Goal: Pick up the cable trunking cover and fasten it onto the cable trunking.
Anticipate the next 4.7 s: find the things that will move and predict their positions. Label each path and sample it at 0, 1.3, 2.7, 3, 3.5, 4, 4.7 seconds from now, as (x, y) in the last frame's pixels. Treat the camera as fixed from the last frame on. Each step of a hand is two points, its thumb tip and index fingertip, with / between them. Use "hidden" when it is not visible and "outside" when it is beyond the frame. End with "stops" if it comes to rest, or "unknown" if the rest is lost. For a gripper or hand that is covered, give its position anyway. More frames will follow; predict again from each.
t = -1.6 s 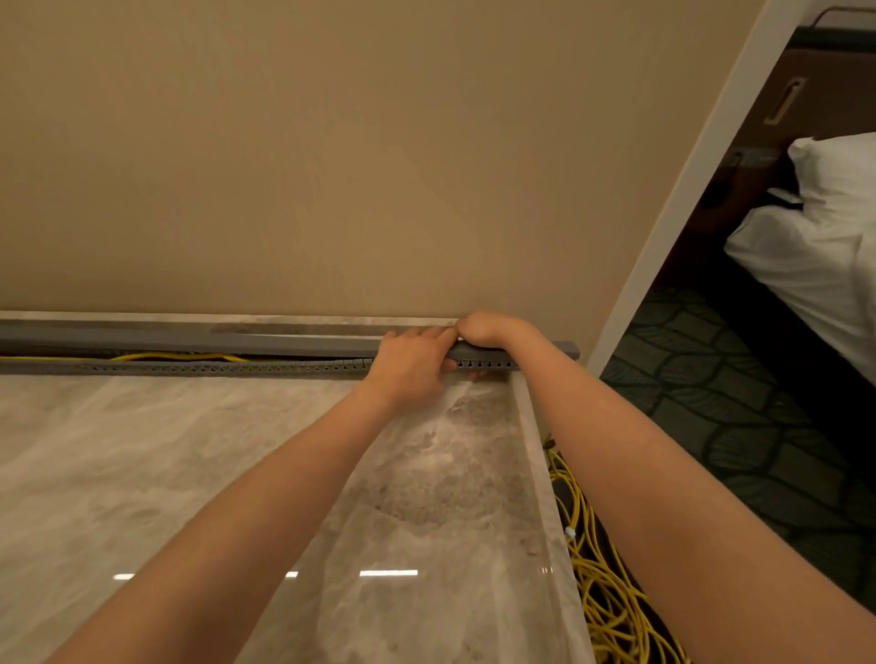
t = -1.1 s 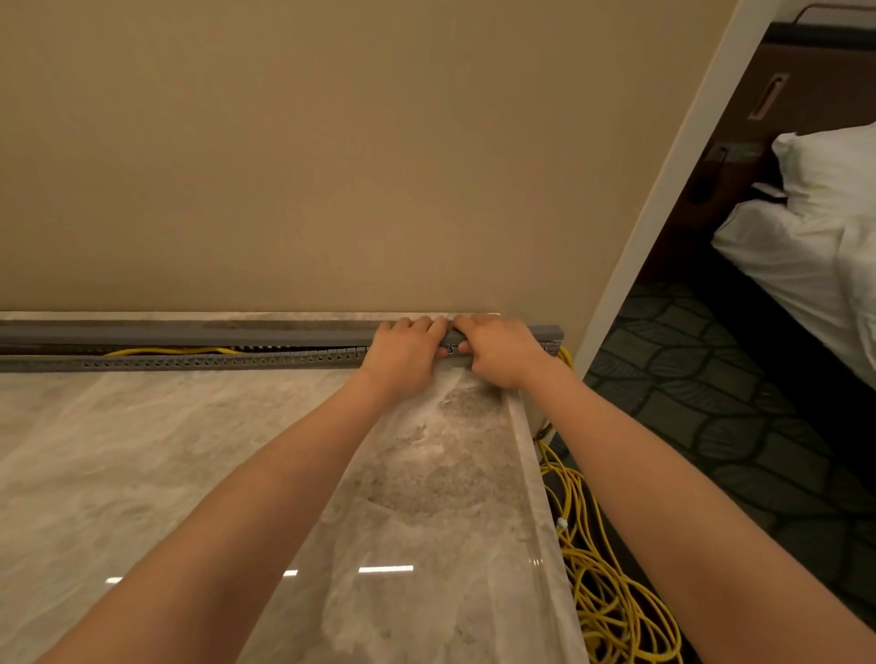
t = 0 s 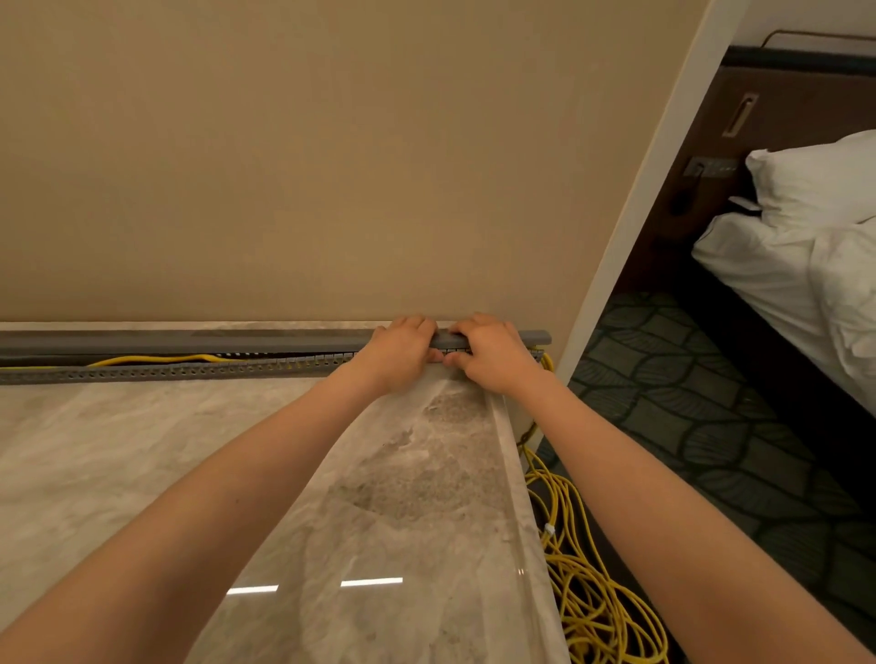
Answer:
gray trunking cover: (274, 341) (309, 344) (273, 348) (283, 348) (306, 350) (270, 349) (313, 350)
gray slotted cable trunking: (274, 367) (253, 374) (209, 377) (220, 377) (268, 372) (223, 373) (299, 373)
left hand: (441, 347)/(428, 333) (481, 351)/(473, 338) (476, 352)/(456, 342) (476, 352)/(459, 341) (477, 349)/(467, 333) (477, 352)/(454, 353) (454, 338)/(457, 352)
right hand: (445, 350)/(447, 329) (526, 362)/(522, 341) (521, 360)/(520, 348) (521, 361)/(519, 349) (522, 336)/(515, 359) (489, 319)/(501, 350) (486, 323)/(501, 342)

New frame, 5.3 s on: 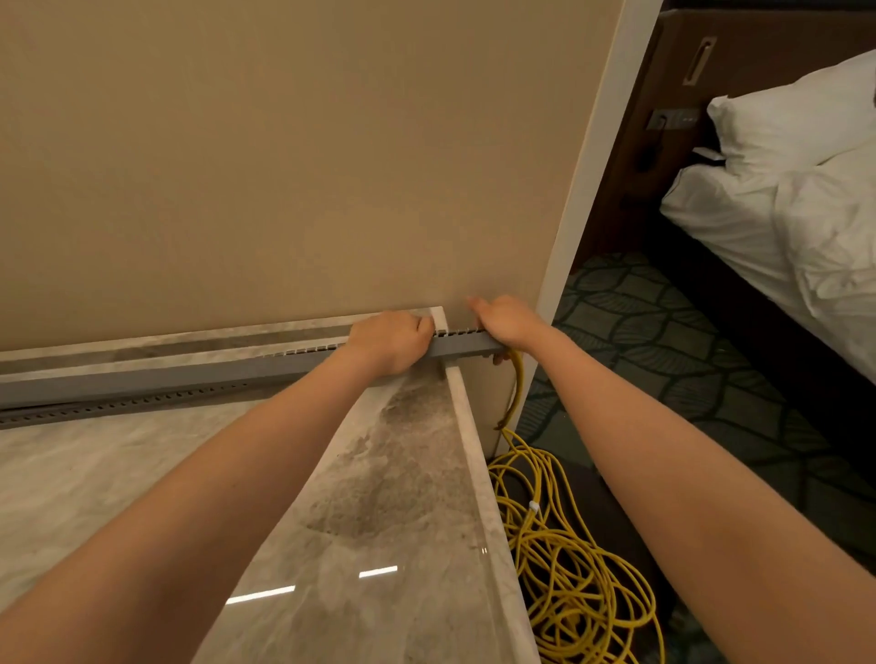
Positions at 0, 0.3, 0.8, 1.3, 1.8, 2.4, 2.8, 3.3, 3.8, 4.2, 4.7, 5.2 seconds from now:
gray trunking cover: (246, 370) (251, 375) (255, 350) (256, 359) (257, 358) (261, 360) (266, 357) (262, 355) (251, 362) (258, 358) (254, 360) (233, 367)
gray slotted cable trunking: (205, 393) (189, 398) (219, 394) (201, 397) (188, 401) (211, 398) (257, 389) (260, 389) (250, 392) (257, 388) (214, 398) (219, 397)
left hand: (425, 314)/(411, 346) (461, 371)/(449, 348) (454, 323)/(467, 301) (465, 340)/(478, 330) (467, 348)/(471, 338) (464, 353)/(468, 342) (463, 351)/(473, 332) (469, 351)/(485, 324) (459, 365)/(457, 331) (447, 333)/(452, 338) (395, 366)/(409, 335) (400, 364)/(404, 337)
right hand: (466, 296)/(477, 337) (478, 305)/(478, 337) (498, 351)/(478, 330) (500, 348)/(502, 333) (499, 352)/(502, 338) (512, 354)/(500, 332) (481, 330)/(483, 353) (477, 325)/(480, 347) (482, 326)/(489, 349) (485, 318)/(489, 341) (485, 332)/(488, 357) (450, 327)/(463, 358)

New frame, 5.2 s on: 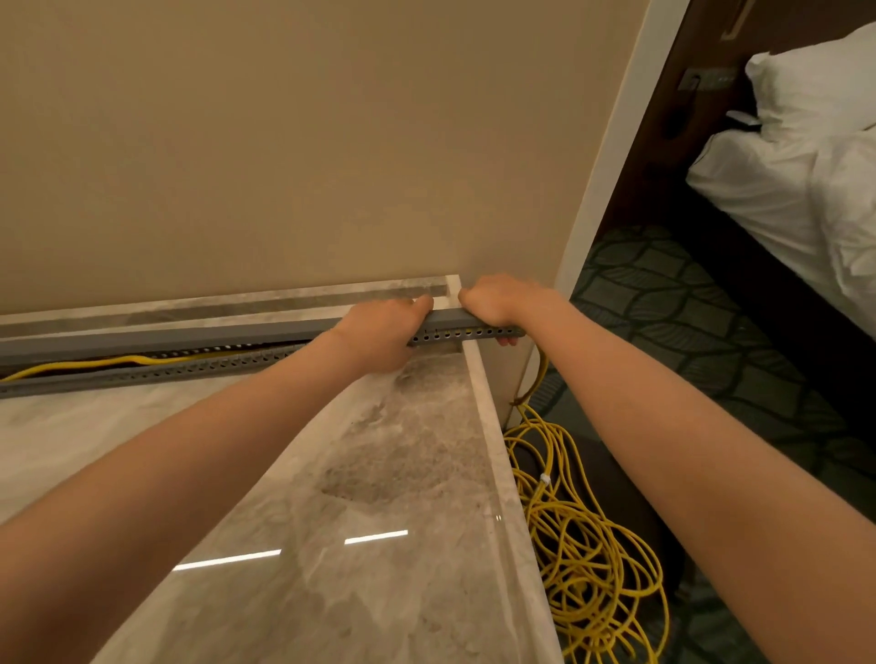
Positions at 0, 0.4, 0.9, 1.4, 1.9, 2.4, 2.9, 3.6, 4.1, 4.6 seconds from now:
gray trunking cover: (246, 333) (252, 336) (239, 337) (224, 342) (195, 344) (174, 349) (165, 351) (181, 351) (181, 352) (189, 353)
gray slotted cable trunking: (233, 363) (252, 363) (241, 363) (225, 367) (197, 372) (177, 377) (168, 378) (184, 374) (185, 375) (192, 373)
left hand: (414, 334)/(419, 306) (464, 330)/(445, 298) (460, 328)/(445, 296) (423, 338)/(406, 319) (405, 344)/(399, 328) (385, 349)/(387, 325) (376, 345)/(370, 320) (359, 349)/(367, 314) (365, 344)/(370, 313) (350, 374)/(358, 347)
right hand: (467, 296)/(480, 328) (454, 281)/(485, 325) (444, 285)/(486, 333) (454, 284)/(469, 306) (446, 282)/(446, 296) (389, 357)/(406, 340) (378, 339)/(381, 329) (384, 338)/(379, 330) (384, 296)/(382, 327) (381, 299)/(394, 314)

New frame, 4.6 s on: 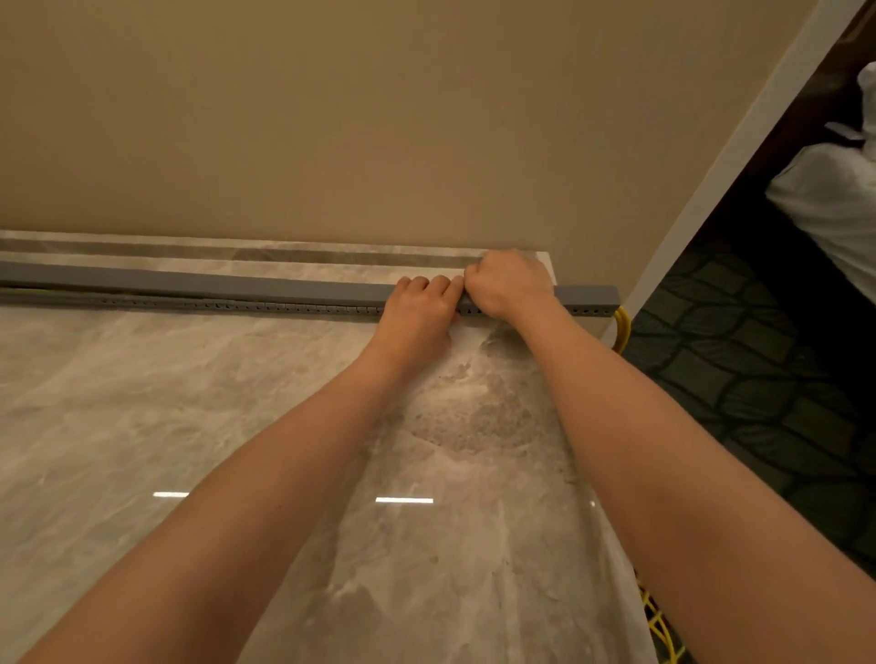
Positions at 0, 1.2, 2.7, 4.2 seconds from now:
gray trunking cover: (294, 290) (288, 284) (240, 282) (222, 279)
left hand: (437, 332)/(444, 308) (448, 298)/(452, 274) (381, 296)/(392, 269) (363, 299)/(368, 263)
right hand: (475, 264)/(481, 282) (479, 271)/(482, 290) (410, 264)/(419, 282) (397, 251)/(402, 268)

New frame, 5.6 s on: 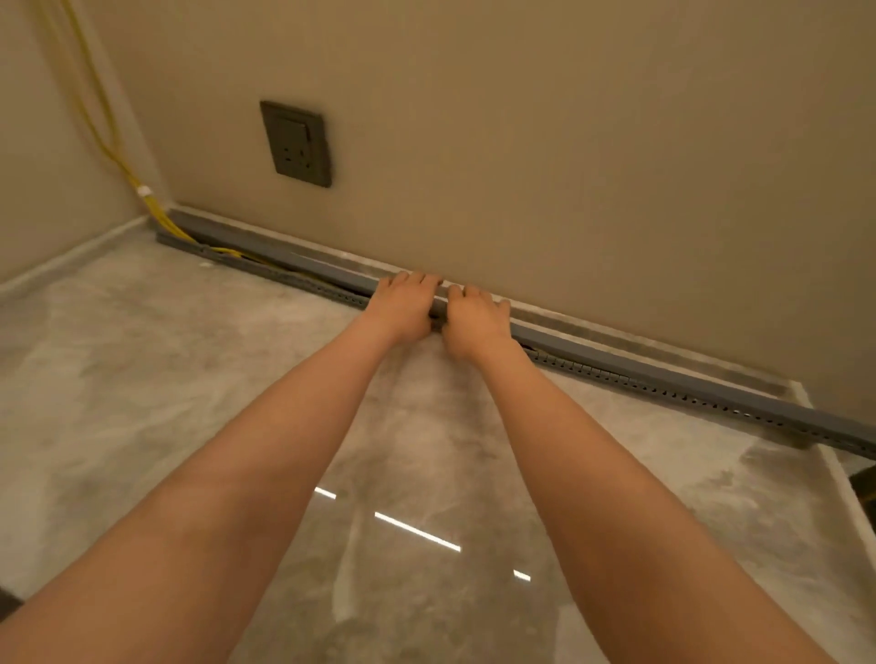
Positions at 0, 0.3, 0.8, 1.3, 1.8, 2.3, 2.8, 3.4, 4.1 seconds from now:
gray trunking cover: (441, 305) (421, 303) (347, 278) (324, 269) (312, 268) (296, 272) (287, 279) (303, 285) (327, 292)
gray slotted cable trunking: (438, 319) (477, 331) (477, 331) (324, 288) (316, 290) (302, 293) (289, 296) (329, 309) (349, 314)
yellow cable: (153, 208) (153, 208) (153, 208) (153, 208) (126, 183) (77, 167) (57, 165) (7, 140) (7, 140)
left hand: (429, 315)/(435, 275) (317, 285)/(329, 244) (178, 253)/(198, 224) (165, 226)/(181, 205) (144, 219)/(162, 220) (119, 213)/(132, 217) (134, 235)/(164, 225) (158, 241)/(174, 238) (162, 245)/(181, 245)
right hand: (451, 323)/(456, 292) (354, 305)/(360, 280) (205, 255)/(216, 234) (192, 237)/(208, 216) (195, 234)/(214, 228) (187, 239)/(206, 237) (178, 245)/(198, 245) (180, 257)/(207, 258) (184, 250)/(200, 246)

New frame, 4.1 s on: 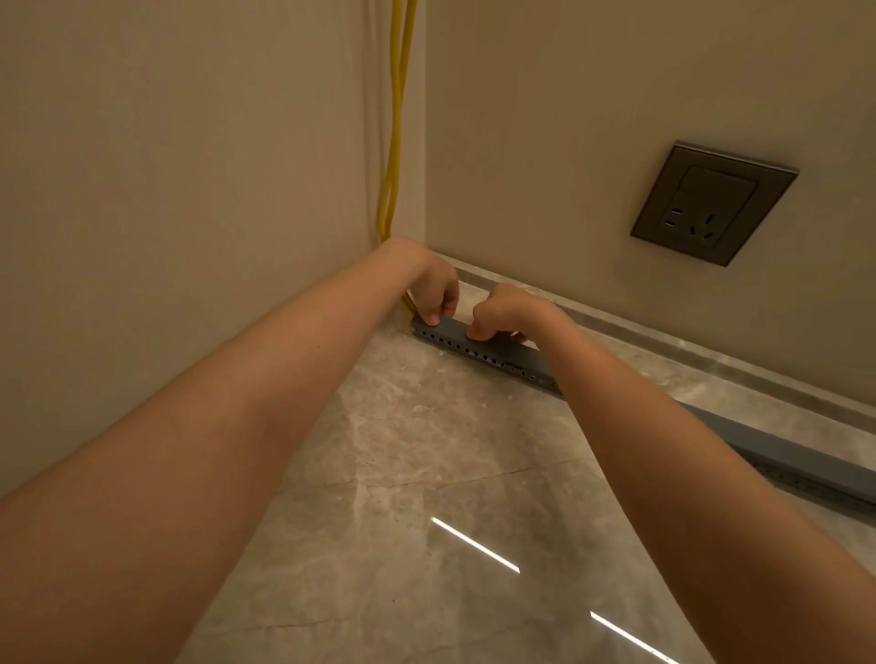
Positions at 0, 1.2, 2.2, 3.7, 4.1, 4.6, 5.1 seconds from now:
gray trunking cover: (698, 418) (655, 407) (653, 425) (667, 420) (664, 409) (664, 417) (668, 398)
gray slotted cable trunking: (766, 471) (668, 433) (653, 404) (668, 402) (664, 397) (665, 399) (667, 417)
left hand: (435, 318)/(444, 312) (434, 320)/(441, 317) (431, 329)/(453, 298) (450, 334)/(453, 311) (429, 314)/(452, 282) (431, 295)/(453, 292) (425, 299)/(440, 306)
right hand: (471, 329)/(487, 324) (446, 337)/(456, 339) (454, 344)/(464, 319) (466, 334)/(484, 315) (472, 344)/(488, 322) (495, 367)/(489, 322) (487, 335)/(482, 293)

